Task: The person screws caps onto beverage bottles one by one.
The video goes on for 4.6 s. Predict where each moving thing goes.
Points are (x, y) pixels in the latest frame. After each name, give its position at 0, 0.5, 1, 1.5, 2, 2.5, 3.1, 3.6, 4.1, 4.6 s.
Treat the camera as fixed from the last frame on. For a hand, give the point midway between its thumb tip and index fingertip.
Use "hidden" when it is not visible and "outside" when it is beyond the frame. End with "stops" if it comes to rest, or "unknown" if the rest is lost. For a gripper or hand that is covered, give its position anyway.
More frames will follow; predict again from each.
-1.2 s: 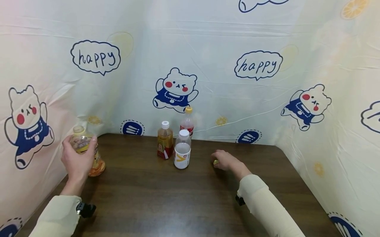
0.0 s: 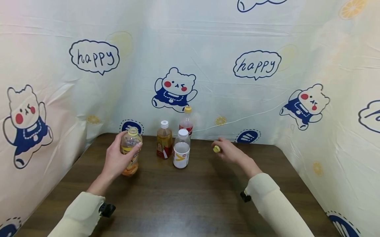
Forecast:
yellow-labeled iced tea bottle: (131, 152) (139, 153) (151, 154) (161, 155) (170, 156) (178, 156) (185, 157) stops
yellow bottle cap: (216, 149) (217, 144) (214, 141) (211, 140) (205, 139) (199, 139) (197, 144) (196, 147) stops
left hand: (127, 137) (137, 139) (151, 141) (161, 143) (171, 146) (179, 148) (186, 153) stops
right hand: (209, 151) (210, 147) (206, 144) (202, 143) (196, 141) (192, 141) (189, 147) stops

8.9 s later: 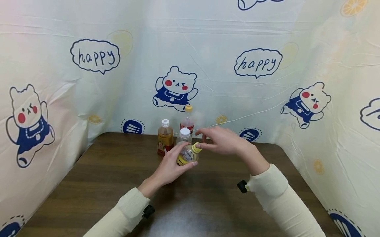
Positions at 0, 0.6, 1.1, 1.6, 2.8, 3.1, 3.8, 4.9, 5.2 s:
right hand: (189, 142) (191, 150) (189, 147) (190, 150) (191, 152) (193, 148) (192, 152) (191, 152) (195, 148)

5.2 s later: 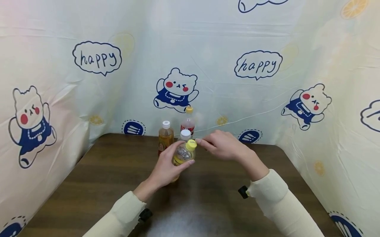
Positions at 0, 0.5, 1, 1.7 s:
yellow-labeled iced tea bottle: (182, 157) (154, 145) (128, 136) (129, 139)
yellow bottle cap: (191, 144) (157, 126) (125, 117) (125, 119)
left hand: (184, 151) (152, 133) (120, 122) (120, 126)
right hand: (196, 149) (205, 151) (212, 158) (219, 154)

